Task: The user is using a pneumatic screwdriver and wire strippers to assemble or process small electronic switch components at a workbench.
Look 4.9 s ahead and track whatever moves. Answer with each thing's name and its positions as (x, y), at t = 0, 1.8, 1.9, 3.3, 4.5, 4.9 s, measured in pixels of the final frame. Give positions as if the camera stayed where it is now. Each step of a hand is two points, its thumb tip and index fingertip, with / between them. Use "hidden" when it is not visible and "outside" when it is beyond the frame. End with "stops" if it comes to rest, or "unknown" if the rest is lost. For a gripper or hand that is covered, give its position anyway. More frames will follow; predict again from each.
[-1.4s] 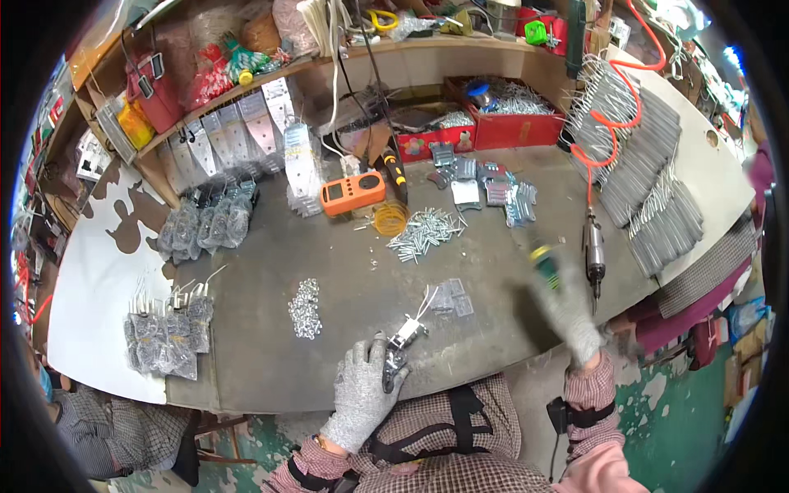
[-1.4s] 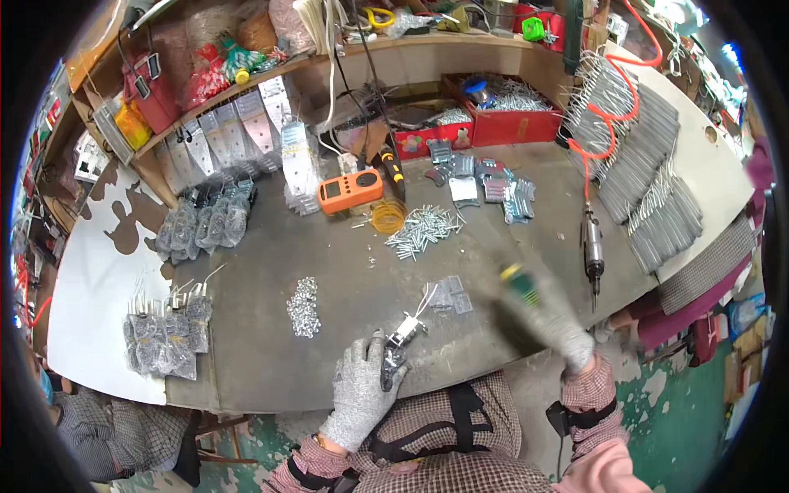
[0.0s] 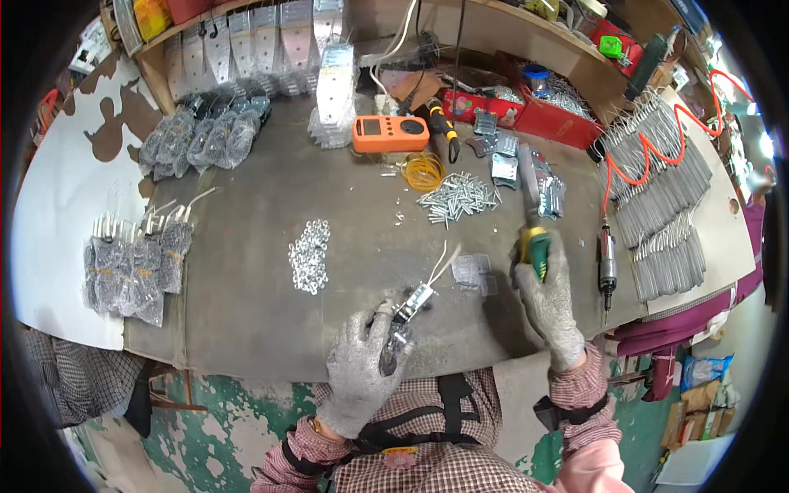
green and yellow pliers: (534, 237) (514, 268) (535, 258) hidden (589, 226) (589, 226)
bubble-wrapped wired switch assembly: (402, 327) (405, 318) (410, 314) (193, 133) hidden hidden
bubble-wrapped wired switch assembly: (147, 281) (147, 281) (147, 281) hidden (417, 322) (420, 322)
ribbed metal plate: (504, 168) (504, 168) (504, 168) (504, 168) (505, 165) (506, 225)
left hand: (409, 349)/(385, 308) (399, 336)/(377, 299) (407, 336)/(388, 302) (193, 143)/(177, 133) (416, 345)/(416, 292) (422, 347)/(415, 288)
right hand: (515, 267)/(519, 241) (474, 305)/(481, 281) (497, 291)/(505, 270) (508, 240)/(506, 234) (510, 174)/(508, 163) (518, 253)/(513, 238)

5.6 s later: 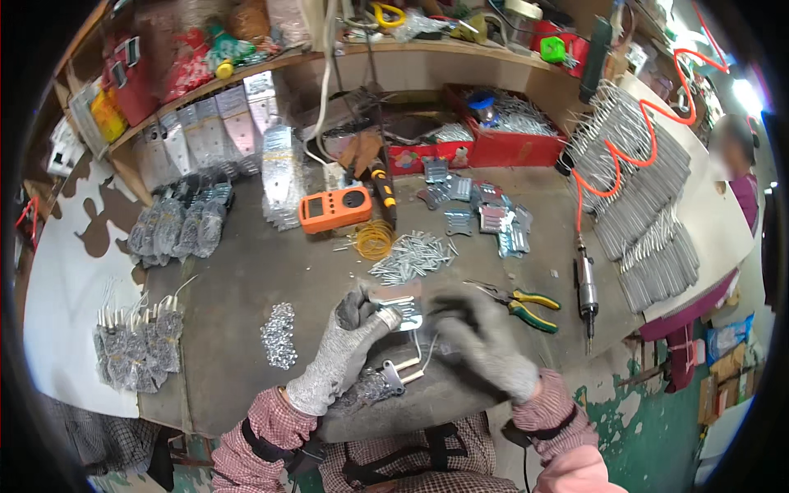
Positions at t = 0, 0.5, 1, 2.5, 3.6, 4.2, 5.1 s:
green and yellow pliers: (515, 302) (527, 305) (448, 347) (463, 286) hidden (556, 285) (556, 285)
bubble-wrapped wired switch assembly: (372, 387) (372, 387) (372, 387) (372, 387) (372, 387) (390, 387) (409, 378)
ribbed metal plate: (399, 309) (385, 311) (376, 299) (403, 247) (488, 273) stops
ribbed metal plate: (457, 223) (457, 223) (457, 223) (457, 223) (457, 223) (423, 370) (431, 364)
left hand: (393, 314)/(391, 293) (391, 318)/(380, 264) (375, 322)/(355, 255) (413, 249)/(414, 239) (448, 315)/(433, 287) (401, 407)/(384, 357) (420, 393)/(410, 348)
right hand: (450, 322)/(458, 298) (516, 328)/(515, 308) (456, 366)/(447, 344) (466, 309)/(471, 294) (515, 244)/(512, 232) (437, 357)/(425, 333) (442, 264)/(432, 248)

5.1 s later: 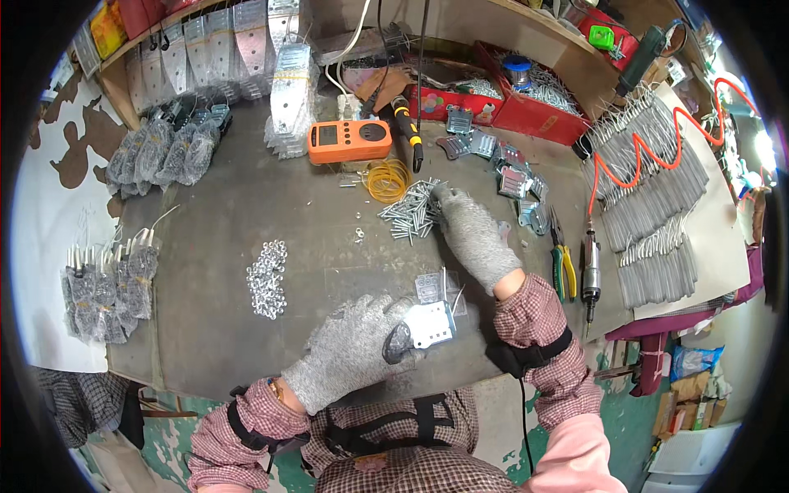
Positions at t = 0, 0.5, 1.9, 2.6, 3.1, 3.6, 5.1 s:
bubble-wrapped wired switch assembly: (404, 338) (404, 340) (395, 338) (401, 338) (403, 340) (423, 326) (428, 365)
ribbed metal plate: (504, 230) (504, 230) (504, 230) (504, 230) (504, 230) (504, 230) (403, 315)
ribbed metal plate: (429, 324) (423, 329) (427, 316) (431, 319) (430, 313) (444, 310) hidden
left hand: (417, 356)/(410, 305) (420, 357)/(403, 307) (416, 355)/(414, 302) (417, 355)/(414, 303) (418, 356)/(416, 304) (421, 352)/(421, 301) (393, 318)/(383, 294)
right hand: (449, 217)/(440, 198) (418, 309)/(416, 298) (442, 215)/(447, 206) (456, 315)/(452, 303) (429, 343)/(429, 334) (443, 350)/(442, 343) (441, 368)/(422, 317)

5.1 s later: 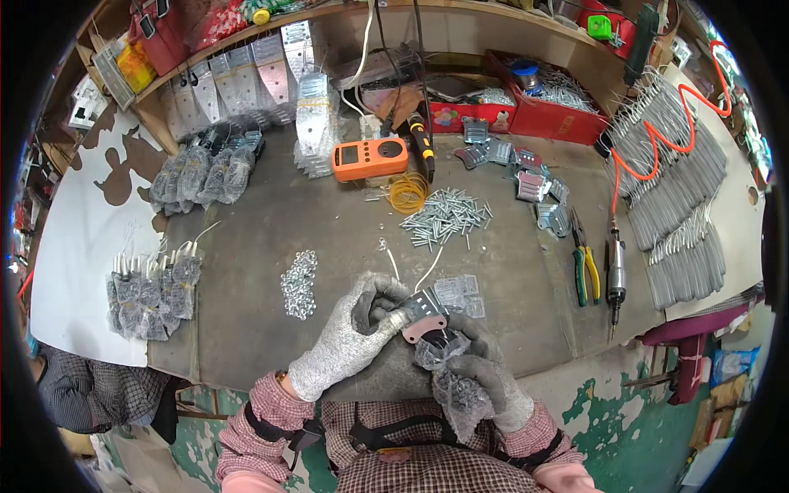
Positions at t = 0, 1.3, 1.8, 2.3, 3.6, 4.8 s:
pneumatic screwdriver: (616, 274) (617, 250) (513, 288) (513, 295) (507, 294) (505, 293)
bubble-wrapped wired switch assembly: (444, 364) (428, 355) stops
ribbed metal plate: (422, 316) (410, 323) stops
left hand: (409, 317)/(401, 295) (434, 395)/(410, 336) (429, 399)/(409, 337) (423, 403)/(404, 341) (337, 300)/(335, 272) (408, 351)/(405, 333)
right hand: (454, 365)/(440, 318) (617, 273)/(624, 257) (563, 272)/(546, 264) (558, 277)/(547, 271) (542, 276)/(533, 263) (542, 274)/(527, 265)

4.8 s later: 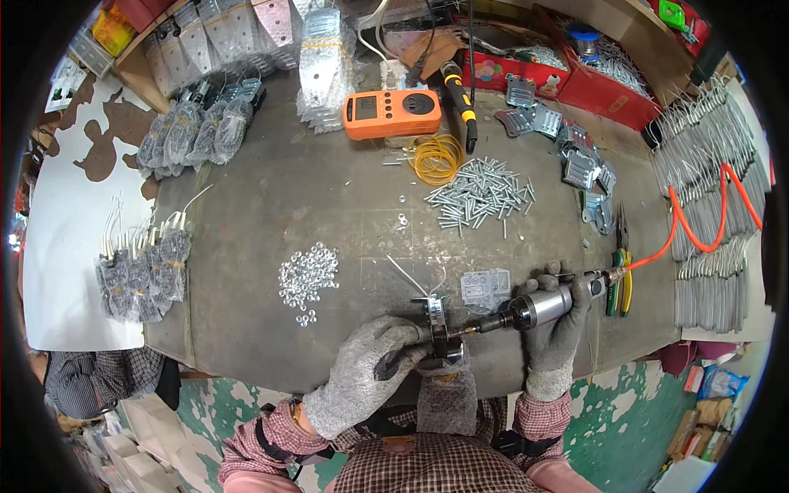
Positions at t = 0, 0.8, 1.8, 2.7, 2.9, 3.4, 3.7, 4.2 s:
ribbed metal plate: (430, 323) (428, 321) hidden hidden hidden hidden (423, 326) (412, 332)
ribbed metal plate: (446, 320) (446, 318) hidden hidden hidden hidden (440, 322) (431, 328)
left hand: (422, 356)/(422, 336) (420, 351)/(419, 332) (410, 366)/(421, 346) (414, 375)/(418, 358) (411, 376)/(419, 356) (422, 380)/(427, 349) (436, 393)/(414, 333) (428, 393)/(418, 340)
right hand: (582, 281)/(567, 266) (579, 280)/(567, 264) (587, 286)/(575, 269) (591, 289)/(580, 276) (590, 289)/(578, 276) (591, 287)/(579, 267) (578, 284)/(569, 266) (583, 291)/(576, 268)

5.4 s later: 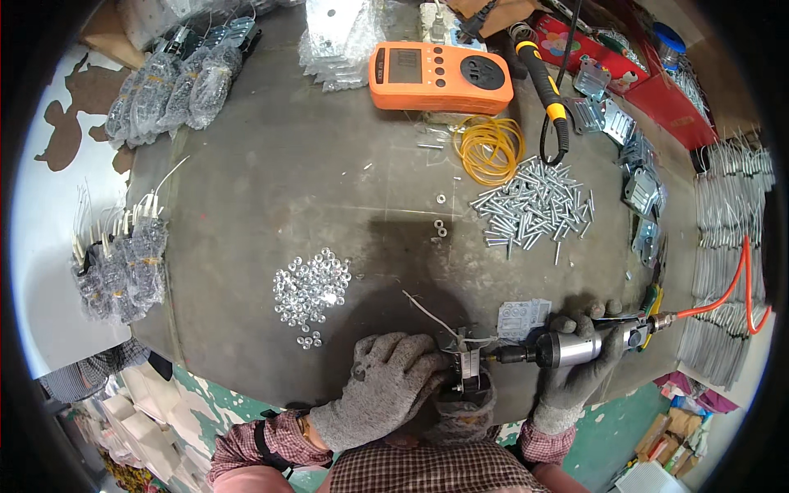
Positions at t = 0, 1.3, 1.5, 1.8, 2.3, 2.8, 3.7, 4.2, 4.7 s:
pneumatic screwdriver: (573, 346) (573, 348) (572, 347) (571, 346) (570, 348) (571, 345) (644, 348) (684, 369) (697, 363)
bubble-wrapped wired switch assembly: (466, 392) (460, 390) (457, 389) (455, 389) (453, 390) (454, 388) (419, 374) (425, 359) (156, 90)
ribbed metal plate: (459, 362) (450, 355) (441, 357) (439, 358) (435, 360) (435, 351) hidden hidden hidden
ribbed metal plate: (478, 360) (469, 353) (461, 353) (460, 352) (459, 348) (455, 339) (432, 333) (453, 340) (169, 47)
left hand: (433, 385)/(441, 361) (419, 391)/(433, 367) (419, 394)/(433, 372) (417, 396)/(434, 372) (414, 399)/(438, 373) (455, 429)/(442, 368) (432, 395)/(432, 345) (432, 394)/(421, 329) (166, 106)/(152, 84)
right hand: (622, 329)/(618, 305) (622, 331)/(616, 302) (622, 330)/(616, 302) (620, 327)/(613, 300) (621, 330)/(612, 304) (615, 324)/(608, 288) (660, 336)/(650, 304) (684, 331)/(690, 312) (601, 321)/(620, 301)

